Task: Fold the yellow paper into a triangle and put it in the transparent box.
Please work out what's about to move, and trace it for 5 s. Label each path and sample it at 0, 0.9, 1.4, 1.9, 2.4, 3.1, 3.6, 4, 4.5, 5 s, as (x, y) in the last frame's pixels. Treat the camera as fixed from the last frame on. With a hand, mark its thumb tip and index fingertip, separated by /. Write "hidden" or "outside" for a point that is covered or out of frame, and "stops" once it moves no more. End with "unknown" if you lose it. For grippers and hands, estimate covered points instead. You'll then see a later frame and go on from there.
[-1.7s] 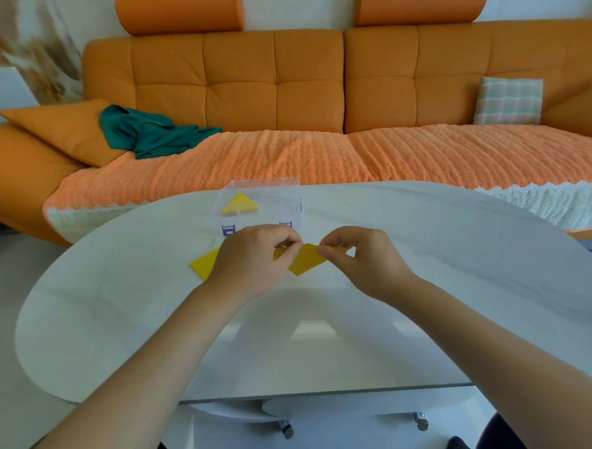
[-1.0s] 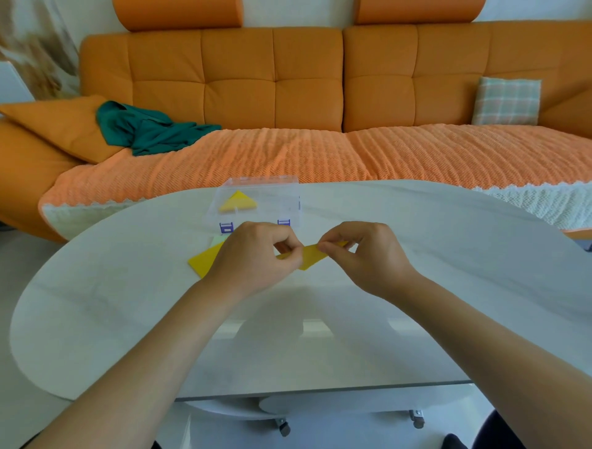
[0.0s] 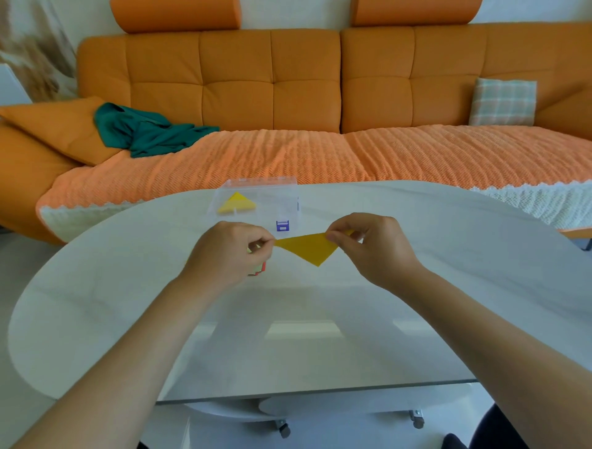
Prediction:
yellow paper: (313, 247) (306, 259) (295, 257) (305, 249) (311, 262) (321, 267) (324, 287) (317, 294) (322, 298) (323, 292)
left hand: (266, 244)/(269, 250) (298, 255)/(300, 254) (290, 252)/(296, 251) (307, 256)/(313, 249) (299, 251)/(303, 236) (298, 261)/(305, 249) (304, 276)/(306, 277) (301, 281)/(301, 283) (298, 293)/(317, 296) (322, 308)/(330, 299)
right hand: (330, 232)/(327, 235) (321, 248)/(326, 235) (311, 271)/(307, 266) (321, 248)/(320, 250) (321, 254)/(316, 254) (323, 254)/(323, 260) (320, 272)/(321, 276) (313, 278)/(317, 279) (316, 278)/(317, 279) (329, 287)/(332, 288)

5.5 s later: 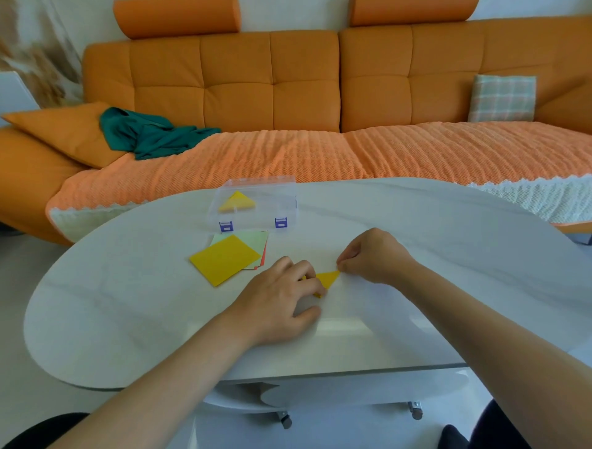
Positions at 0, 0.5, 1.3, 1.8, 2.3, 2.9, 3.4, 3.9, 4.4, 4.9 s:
yellow paper: (325, 280) (324, 282) (318, 286) (313, 284) (306, 278) (305, 281) (283, 259) (293, 287) (303, 249) (314, 276)
left hand: (319, 304)/(323, 292) (328, 301)/(333, 280) (320, 306)/(319, 284) (322, 292)/(318, 283) (304, 261)/(307, 269) (305, 260)/(305, 270) (274, 246)/(277, 254) (298, 266)/(303, 272) (284, 239)/(291, 242) (309, 258)/(307, 268)
right hand: (341, 264)/(339, 265) (348, 281)/(332, 287) (343, 282)/(334, 286) (318, 287)/(314, 282) (318, 259)/(313, 264) (312, 259)/(313, 268) (330, 242)/(330, 249) (305, 264)/(308, 270) (322, 244)/(321, 251) (311, 251)/(309, 259)

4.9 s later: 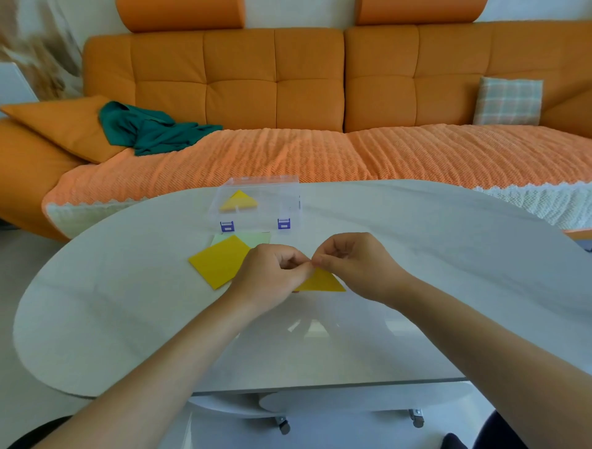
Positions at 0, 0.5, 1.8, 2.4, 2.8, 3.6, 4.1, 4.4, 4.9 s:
yellow paper: (320, 281) (336, 249) (239, 181) (238, 200) stops
yellow paper: (220, 260) (220, 260) (220, 260) (220, 260) (220, 260) (106, 249) (163, 232) (249, 240) (322, 244)
left hand: (314, 262)/(312, 273) (284, 260)/(288, 271) (223, 231)/(210, 198) (226, 227)/(222, 205) (215, 223)/(211, 202) (204, 249)/(200, 244) (222, 225)/(222, 227) (262, 237)/(261, 236) (288, 272)/(313, 260)
right hand: (316, 255)/(315, 264) (341, 224)/(338, 232) (247, 176)/(247, 178) (245, 192)/(246, 194) (250, 178)/(243, 182) (226, 254)/(226, 222) (279, 238)/(269, 208) (304, 274)/(291, 246) (332, 268)/(327, 270)

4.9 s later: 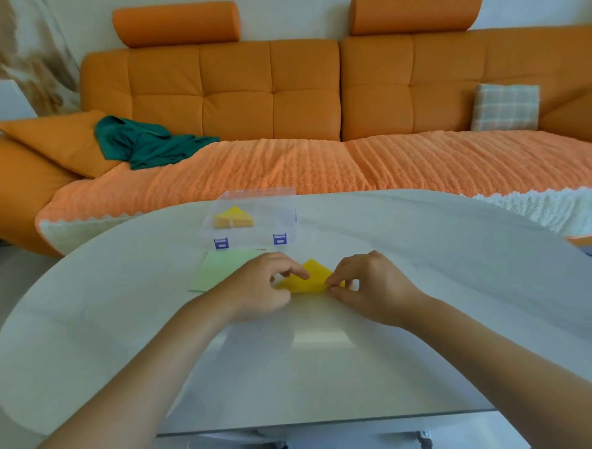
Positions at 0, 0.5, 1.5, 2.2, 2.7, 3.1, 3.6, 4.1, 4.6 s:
yellow paper: (312, 279) (323, 292) (317, 278) (314, 274) (313, 273) (313, 277) (320, 293) (321, 292) (325, 295)
left hand: (283, 294)/(310, 280) (315, 307)/(314, 302) (303, 269)/(302, 263) (302, 262)/(306, 246) (304, 261)/(305, 245) (304, 263)/(305, 248) (309, 277)/(315, 267) (309, 291)/(320, 294) (314, 298)/(323, 297)
right hand: (330, 287)/(324, 289) (320, 273)/(316, 261) (318, 262)/(313, 277) (317, 261)/(311, 263) (320, 255)/(309, 263) (320, 258)/(303, 261) (320, 274)/(317, 281) (324, 274)/(325, 287) (332, 280)/(314, 289)

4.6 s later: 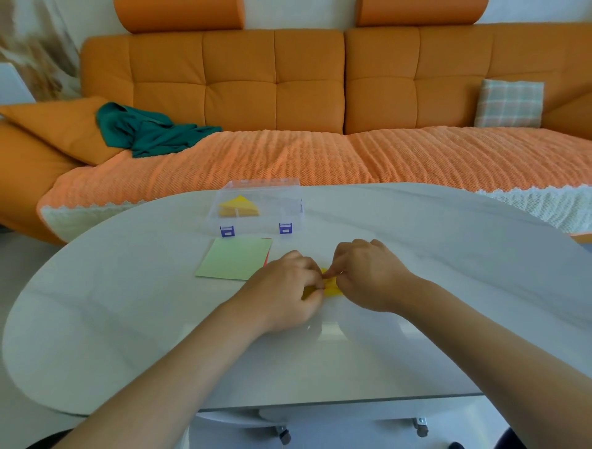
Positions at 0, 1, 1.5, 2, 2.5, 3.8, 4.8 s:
yellow paper: (329, 284) (325, 284) (326, 285) (324, 292) (316, 291) (312, 291) (317, 281)
left hand: (320, 286)/(328, 286) (335, 329)/(331, 300) (333, 327)/(331, 307) (299, 318)/(294, 321) (279, 309)/(276, 310) (313, 294)/(319, 279) (316, 283)/(317, 280)
right hand: (337, 269)/(319, 278) (339, 277)/(321, 275) (358, 315)/(341, 313) (356, 316)/(345, 317) (347, 311)/(337, 314) (335, 294)/(330, 277) (334, 278)/(325, 279)

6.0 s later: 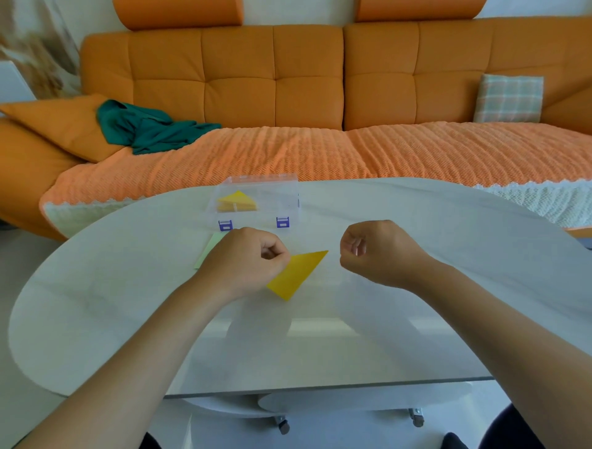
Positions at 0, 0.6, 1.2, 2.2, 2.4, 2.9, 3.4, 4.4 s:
yellow paper: (292, 272) (307, 278) (323, 247) (313, 251) (310, 255) (313, 265) (315, 262) (334, 289)
left hand: (284, 258)/(285, 266) (306, 259)/(304, 265) (253, 255)/(250, 265) (262, 247)/(262, 260) (286, 244)/(290, 260) (305, 258)/(314, 256) (303, 249)/(309, 252) (312, 285)/(315, 275)
right hand: (345, 253)/(345, 257) (312, 256)/(312, 259) (343, 227)/(339, 233) (326, 254)/(329, 253) (319, 263)/(319, 261) (307, 263)/(309, 257) (312, 249)/(317, 251) (324, 276)/(327, 280)

